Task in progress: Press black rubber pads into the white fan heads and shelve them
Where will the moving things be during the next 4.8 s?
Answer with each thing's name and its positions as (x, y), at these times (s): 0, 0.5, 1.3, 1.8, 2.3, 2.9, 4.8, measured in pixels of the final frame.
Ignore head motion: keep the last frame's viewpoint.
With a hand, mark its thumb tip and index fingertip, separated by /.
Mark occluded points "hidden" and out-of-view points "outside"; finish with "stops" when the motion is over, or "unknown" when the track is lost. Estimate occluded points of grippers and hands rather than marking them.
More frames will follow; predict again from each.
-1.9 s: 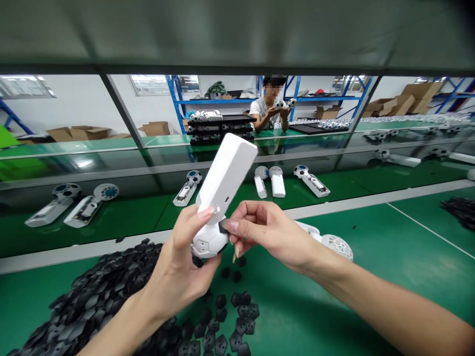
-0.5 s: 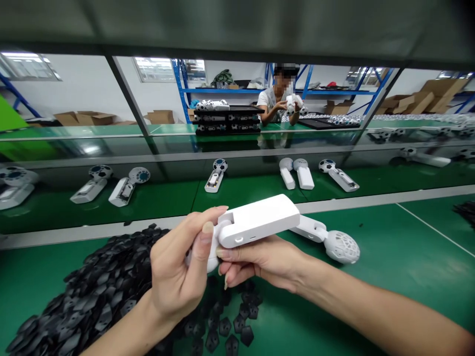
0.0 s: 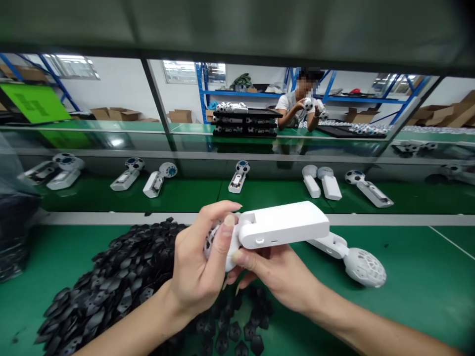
white handheld fan with soccer-ball head: (266, 229) (236, 213) (235, 182) stops
white handheld fan with soccer-ball head: (159, 180) (159, 180) (187, 174) (208, 169) (231, 207) (228, 214) hidden
left hand: (229, 225)/(243, 214) (233, 201)/(232, 210) (198, 171)/(190, 164) (221, 164)/(218, 160) (258, 200)/(238, 180) (255, 200)/(246, 183) unknown
right hand: (223, 262)/(223, 248) (237, 222)/(242, 237) unknown

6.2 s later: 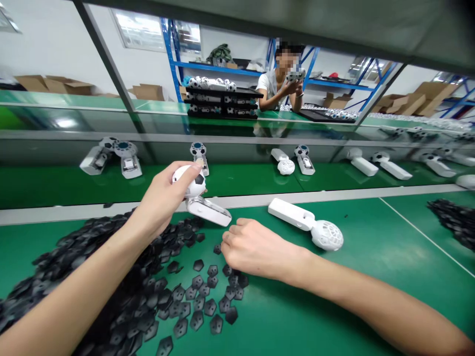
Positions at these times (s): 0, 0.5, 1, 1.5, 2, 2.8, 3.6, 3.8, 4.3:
white handheld fan with soccer-ball head: (199, 196) (207, 208) (233, 237) (227, 241) (231, 253) (208, 196) (188, 198) (192, 213) (205, 229)
black pentagon rubber pad: hidden (225, 207) (224, 210) (222, 215) (220, 220) hidden hidden hidden hidden
black pentagon rubber pad: hidden hidden hidden hidden hidden hidden (234, 198) (232, 213) (228, 233)
left hand: (208, 162)/(201, 170) (211, 174)/(204, 178) (228, 189)/(224, 196) (229, 194)/(222, 203) (231, 183)/(221, 201) (233, 194)/(223, 180) (206, 186)/(205, 190) (207, 225)/(212, 200) (228, 251)/(232, 223)
right hand: (231, 246)/(237, 257) (226, 212)/(220, 216) (218, 221)/(227, 215) (211, 235)/(234, 216) (209, 219)/(230, 215) (224, 252)/(223, 251) (224, 211)/(232, 199) (226, 239)/(236, 221) (217, 266)/(232, 241)

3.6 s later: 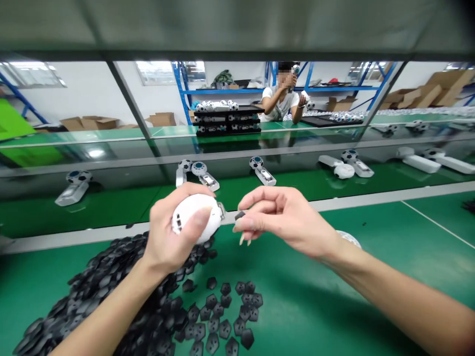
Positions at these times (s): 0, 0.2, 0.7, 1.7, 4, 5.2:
white handheld fan with soccer-ball head: (199, 216) (203, 231) (214, 246) hidden hidden (227, 184)
black pentagon rubber pad: (240, 215) (238, 229) (236, 248) hidden hidden hidden
left hand: (214, 204)/(215, 207) (217, 241)/(221, 217) (236, 266)/(239, 239) unknown
right hand: (231, 228)/(238, 215) (232, 254)/(243, 236) (226, 280)/(241, 256) (226, 294)/(247, 247) (243, 272)/(248, 269) (246, 214)/(249, 203)

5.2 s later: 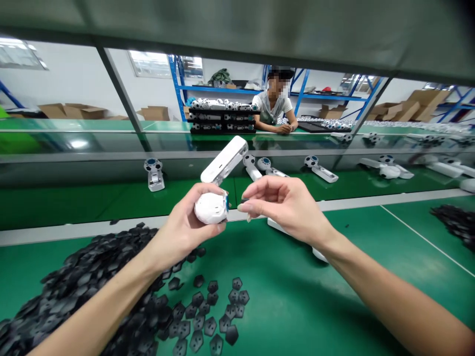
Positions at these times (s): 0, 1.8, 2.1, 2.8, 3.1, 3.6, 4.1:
white handheld fan with soccer-ball head: (218, 183) hidden (205, 171) (192, 167) (190, 174) (203, 181) (233, 202)
black pentagon rubber pad: hidden hidden hidden (235, 278) (231, 257) (225, 222) hidden

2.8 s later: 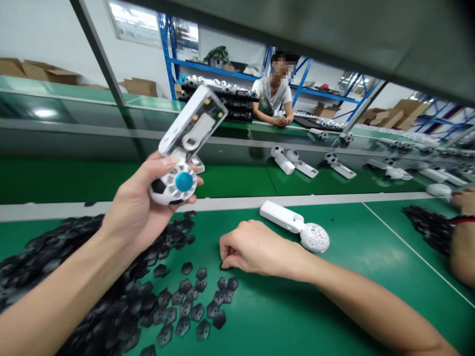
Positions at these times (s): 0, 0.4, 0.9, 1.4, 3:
white handheld fan with soccer-ball head: (186, 146) (183, 152) (196, 160) (235, 186) (229, 236)
black pentagon rubber pad: (224, 266) (222, 246) (219, 210) hidden hidden
left hand: (186, 164)/(179, 152) (170, 147)/(182, 149) (179, 159)/(187, 152) (212, 204)/(208, 176) (269, 257)/(246, 205)
right hand: (224, 267)/(229, 266) (235, 242)/(226, 247) (217, 212)/(218, 218) (211, 215)/(214, 210) unknown

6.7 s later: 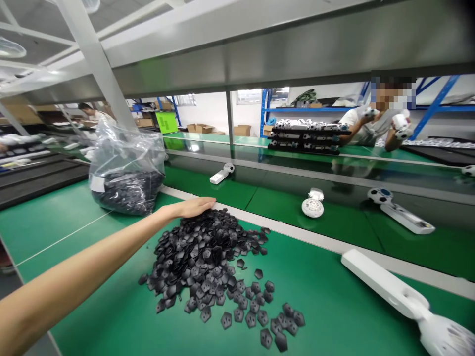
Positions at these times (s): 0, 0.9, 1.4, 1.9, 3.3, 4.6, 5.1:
black pentagon rubber pad: hidden hidden hidden hidden (194, 190) (216, 211) (218, 214)
left hand: (218, 206)/(217, 202) (243, 256)/(243, 252) (243, 255)/(242, 265) (240, 260)/(243, 267) (192, 195)/(192, 194) (214, 215)/(215, 215) (215, 215)/(216, 218)

